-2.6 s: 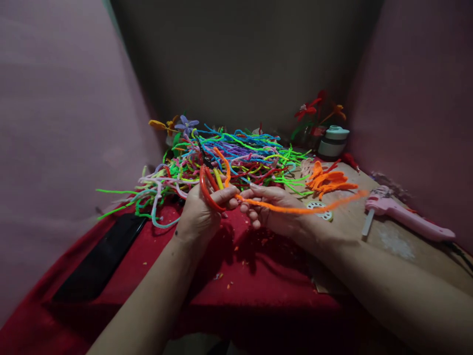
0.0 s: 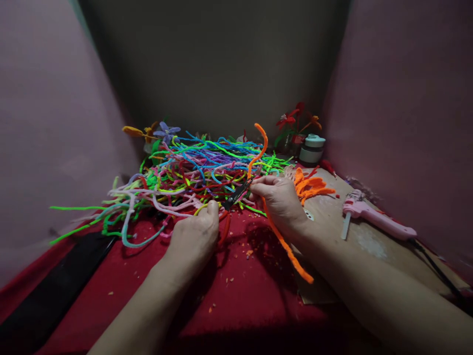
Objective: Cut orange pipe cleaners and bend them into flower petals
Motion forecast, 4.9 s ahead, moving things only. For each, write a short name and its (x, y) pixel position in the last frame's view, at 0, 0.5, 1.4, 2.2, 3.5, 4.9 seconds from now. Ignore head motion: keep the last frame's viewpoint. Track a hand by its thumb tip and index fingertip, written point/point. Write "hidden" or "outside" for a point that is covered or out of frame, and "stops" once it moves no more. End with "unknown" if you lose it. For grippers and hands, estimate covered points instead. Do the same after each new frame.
scissors with red and yellow handles: (225, 207) (226, 207) (229, 210) (228, 208) (185, 203) (205, 195)
orange pipe cleaner: (260, 195) (257, 192) (257, 192) (254, 190) (226, 217) (249, 188)
left hand: (206, 220)/(211, 217) (211, 219)/(214, 218) (217, 224)/(219, 224) (211, 220)/(215, 219) (217, 206)/(213, 207) (213, 209)/(209, 205)
right hand: (251, 188)/(251, 189) (249, 186)/(253, 188) (251, 189)/(253, 190) (252, 189)/(253, 190) (227, 218)/(226, 217) (246, 184)/(249, 184)

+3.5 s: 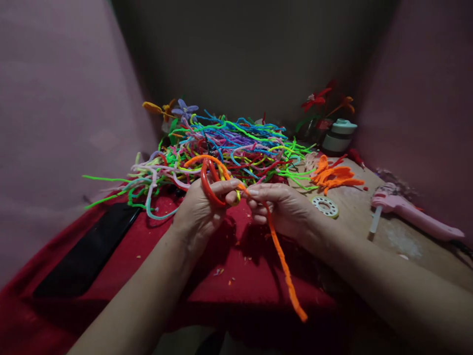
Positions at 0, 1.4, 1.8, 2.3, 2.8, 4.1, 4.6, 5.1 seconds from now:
scissors with red and yellow handles: (213, 176) (228, 173) (244, 184) (244, 185) (246, 185) (245, 196) (242, 202) (242, 202)
orange pipe cleaner: (250, 196) (276, 168) (278, 167) (278, 166) (276, 167) (287, 151) (263, 159) (249, 175)
left hand: (241, 184)/(237, 184) (234, 188)/(230, 184) (233, 198)/(232, 193) (235, 199)/(233, 195) (234, 200)/(232, 197) (239, 207)/(233, 206) (267, 135)/(267, 151) (230, 120)/(235, 119)
right hand: (251, 197)/(249, 196) (274, 163)/(276, 164) (276, 164)/(279, 163) (276, 164)/(279, 163) (274, 164)/(276, 164) (288, 149)/(299, 158) (266, 163)/(273, 174) (252, 179)/(252, 185)

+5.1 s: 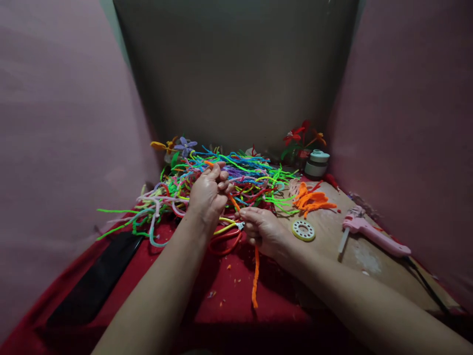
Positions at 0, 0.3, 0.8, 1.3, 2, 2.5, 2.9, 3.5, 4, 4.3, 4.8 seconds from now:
orange pipe cleaner: (236, 208) (229, 214) (232, 206) (229, 195) (247, 195) (251, 200) (249, 203) (248, 201) (250, 201) (237, 191) (236, 189)
left hand: (221, 165)/(225, 165) (206, 160)/(210, 162) (201, 164)/(207, 166) (227, 185)/(224, 184) (246, 194)/(244, 198) (255, 201)/(251, 209) (250, 197)/(248, 203) (250, 204)/(249, 206) (254, 209)/(251, 213) (242, 192)/(241, 197) (242, 191)/(242, 194)
right hand: (239, 211)/(239, 215) (233, 220)/(231, 226) (238, 215)/(233, 221) (245, 211)/(237, 216) (254, 195)/(251, 192) (252, 196)/(251, 206) (247, 203)/(244, 213) (244, 205)/(241, 218) (243, 226)/(244, 232) (245, 209)/(239, 216) (247, 204)/(244, 206)

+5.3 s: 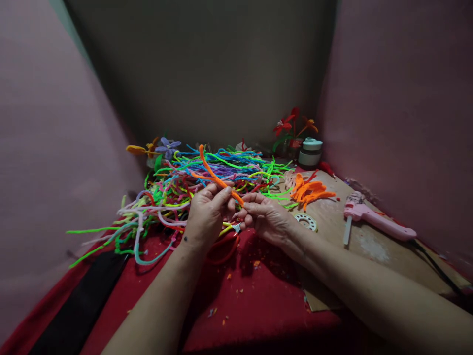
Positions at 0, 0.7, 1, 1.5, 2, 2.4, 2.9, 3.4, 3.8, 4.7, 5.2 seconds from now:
orange pipe cleaner: (224, 185) (230, 188) (230, 187) (227, 190) (232, 191) (233, 192) (232, 193) (242, 196) (241, 202) (239, 206) (238, 199)
left hand: (236, 189)/(234, 187) (244, 198)/(240, 205) (244, 198)/(239, 205) (237, 194)/(233, 196) (242, 197)/(236, 204) (242, 197)/(236, 206) (242, 200)/(236, 209) (246, 206)/(248, 210) (244, 211)/(238, 216) (245, 210)/(243, 200) (247, 210)/(243, 217)
right hand: (243, 205)/(244, 200) (243, 208)/(239, 213) (241, 208)/(240, 214) (239, 211)/(239, 217) (241, 211)/(242, 214) (240, 211)/(240, 215) (238, 208)/(240, 213) (244, 211)/(246, 214) (247, 217)/(249, 221) (247, 206)/(244, 213) (249, 216)/(249, 226)

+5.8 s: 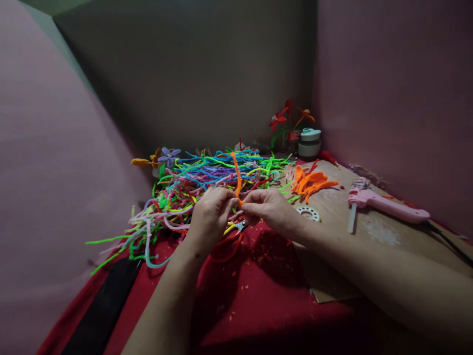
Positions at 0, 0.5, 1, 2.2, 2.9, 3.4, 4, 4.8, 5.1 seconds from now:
orange pipe cleaner: (238, 195) (242, 204) (236, 206) (242, 211) (243, 215) (248, 222) (252, 196) (260, 190) (260, 187)
left hand: (236, 200)/(236, 205) (232, 206)/(233, 215) (232, 204)/(231, 212) (237, 199)/(235, 204) (243, 199)/(240, 209) (245, 201)/(244, 208) (257, 204)/(249, 208) (260, 211)/(253, 218) (251, 202)/(249, 208)
right hand: (241, 207)/(245, 215) (247, 200)/(246, 206) (238, 211)/(239, 221) (235, 217)/(242, 224) (238, 214)/(236, 223) (240, 216)/(245, 221) (247, 194)/(249, 196) (255, 190)/(258, 187) (258, 183)/(257, 181)

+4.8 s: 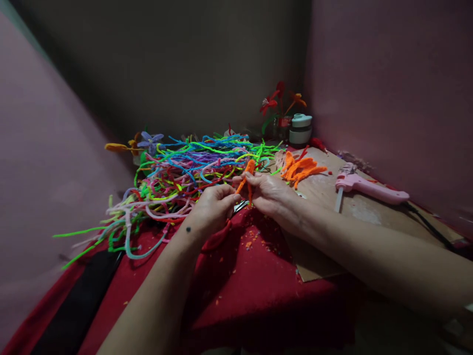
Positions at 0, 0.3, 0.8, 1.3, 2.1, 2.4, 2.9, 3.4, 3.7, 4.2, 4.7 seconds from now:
orange pipe cleaner: (248, 176) (248, 172) (245, 176) (249, 175) (241, 179) (239, 180) (237, 185) (239, 189) (240, 183) stops
left hand: (247, 197)/(240, 204) (238, 187)/(236, 194) (256, 196)/(250, 199) (244, 195)/(245, 186) (237, 189)/(237, 188) (229, 186)/(232, 186) (231, 194)/(234, 197) (232, 195)/(234, 199) (238, 195)/(235, 188) (232, 188)/(237, 188) (231, 190)/(230, 196)
right hand: (243, 176)/(246, 172) (246, 168)/(245, 166) (239, 173)/(236, 171) (244, 170)/(239, 171) (239, 187)/(241, 186) (237, 188)/(238, 185) (237, 196)/(238, 193) (235, 194)/(238, 192) (236, 183)/(240, 184) (237, 182)/(242, 183) (238, 186)/(244, 186)

